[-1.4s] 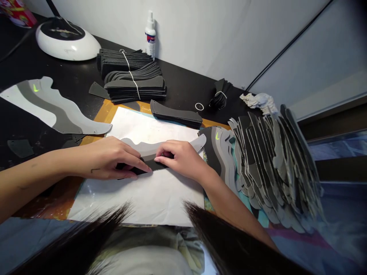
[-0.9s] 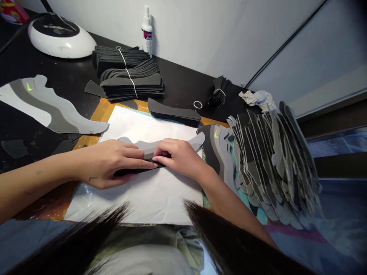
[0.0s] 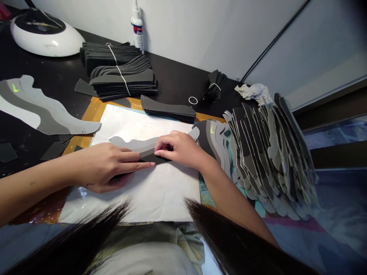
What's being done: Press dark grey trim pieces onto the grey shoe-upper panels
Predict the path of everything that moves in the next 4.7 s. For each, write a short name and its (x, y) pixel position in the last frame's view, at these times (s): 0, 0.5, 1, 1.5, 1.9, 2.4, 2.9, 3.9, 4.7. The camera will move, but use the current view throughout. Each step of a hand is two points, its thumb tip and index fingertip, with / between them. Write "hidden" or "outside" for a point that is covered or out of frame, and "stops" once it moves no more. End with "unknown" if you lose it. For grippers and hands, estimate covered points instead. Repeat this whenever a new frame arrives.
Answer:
grey shoe-upper panel with dark trim: (147, 150) (148, 150) (150, 149) (151, 149) (151, 149) (152, 150) (153, 150) (152, 122) (153, 103)
left hand: (129, 172)/(156, 165) (135, 172)/(157, 164) (135, 172)/(160, 163) (135, 172)/(161, 163) (136, 172)/(159, 163) (135, 172)/(159, 163) (135, 161)/(154, 158) (125, 126)/(124, 132) (131, 130)/(133, 133)
right hand: (156, 153)/(157, 153) (157, 152)/(158, 153) (162, 154)/(160, 153) (164, 155)/(165, 154) (164, 155)/(165, 154) (168, 158)/(165, 152) (168, 159)/(164, 150) (172, 131)/(172, 113) (165, 127)/(174, 110)

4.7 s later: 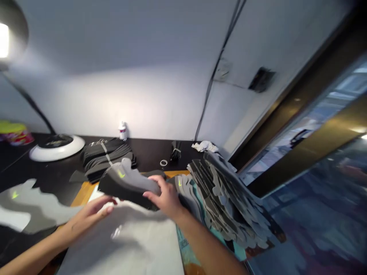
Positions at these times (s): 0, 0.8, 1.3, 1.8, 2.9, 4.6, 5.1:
grey shoe-upper panel with dark trim: (131, 185) (124, 163) (120, 148) (122, 158) (124, 163) (134, 168) (182, 202)

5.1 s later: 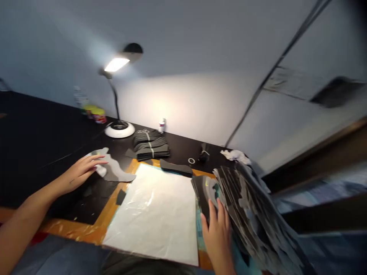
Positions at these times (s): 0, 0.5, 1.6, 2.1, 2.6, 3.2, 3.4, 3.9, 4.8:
grey and white shoe-upper panel: (109, 167) (102, 164) (157, 199) (149, 189) (159, 198) stops
dark grey trim piece: hidden hidden (168, 169) (172, 171) (176, 172) (171, 167) (173, 163) (172, 169) (153, 196)
left hand: (96, 170)/(106, 164) (122, 182)/(126, 176) (167, 194)/(166, 187) (146, 181)/(147, 178) (172, 175)/(174, 173) (169, 170)/(173, 167) (168, 161)/(173, 161) (153, 164)/(164, 162) (147, 187)/(147, 183)
right hand: (202, 213)/(206, 201) (185, 216)/(181, 211) (178, 172)/(173, 168) unknown

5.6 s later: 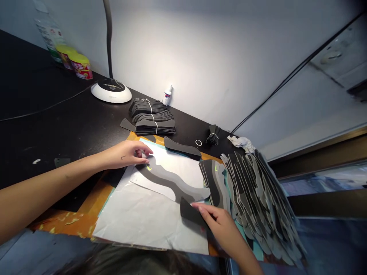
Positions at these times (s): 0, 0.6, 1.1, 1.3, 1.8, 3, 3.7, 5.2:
dark grey trim piece: (194, 213) (207, 205) (162, 183) (160, 185) (158, 190) (156, 192) stops
left hand: (150, 160)/(152, 156) (152, 173)/(152, 167) (156, 179)/(158, 176) (153, 184)/(155, 182) (150, 188)/(150, 186) (148, 189)/(150, 186) (148, 189)/(149, 187) (144, 184)/(141, 183)
right hand: (199, 206)/(191, 208) (211, 201)/(209, 201) (162, 177)/(163, 182) (161, 181)/(163, 181) (157, 186)/(161, 187) (157, 189)/(161, 189) stops

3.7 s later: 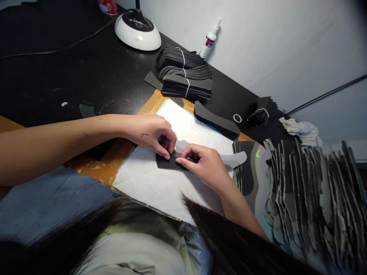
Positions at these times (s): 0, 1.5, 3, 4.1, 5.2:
dark grey trim piece: (175, 163) (176, 162) (176, 163) (179, 163) (184, 163)
left hand: (168, 157)/(169, 155) (165, 151)/(161, 148) (163, 167)/(162, 167) (170, 167)/(174, 173) (171, 168)/(183, 175)
right hand: (177, 160)/(182, 161) (176, 159)/(181, 161) (176, 159)/(180, 161) (176, 159)/(182, 160) (187, 159)/(192, 160)

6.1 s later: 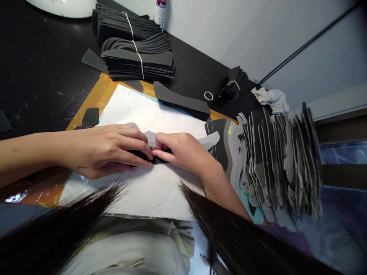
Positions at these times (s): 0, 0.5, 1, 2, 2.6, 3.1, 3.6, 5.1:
dark grey trim piece: (154, 158) (157, 158) (160, 158) (160, 154) (159, 156) (161, 155) (170, 158) (172, 155)
left hand: (134, 166)/(156, 173) (132, 163)/(152, 170) (135, 160)/(155, 169) (134, 161)/(156, 169) (130, 174)/(158, 172) (131, 184)/(162, 170) (133, 163)/(163, 165) (135, 161)/(169, 164)
right hand: (155, 152)/(160, 154) (161, 155)/(163, 152) (160, 155)/(165, 153) (160, 154)/(163, 152) (159, 154)/(164, 152) (165, 152)/(168, 150) (167, 152)/(169, 151) (175, 153)/(174, 150)

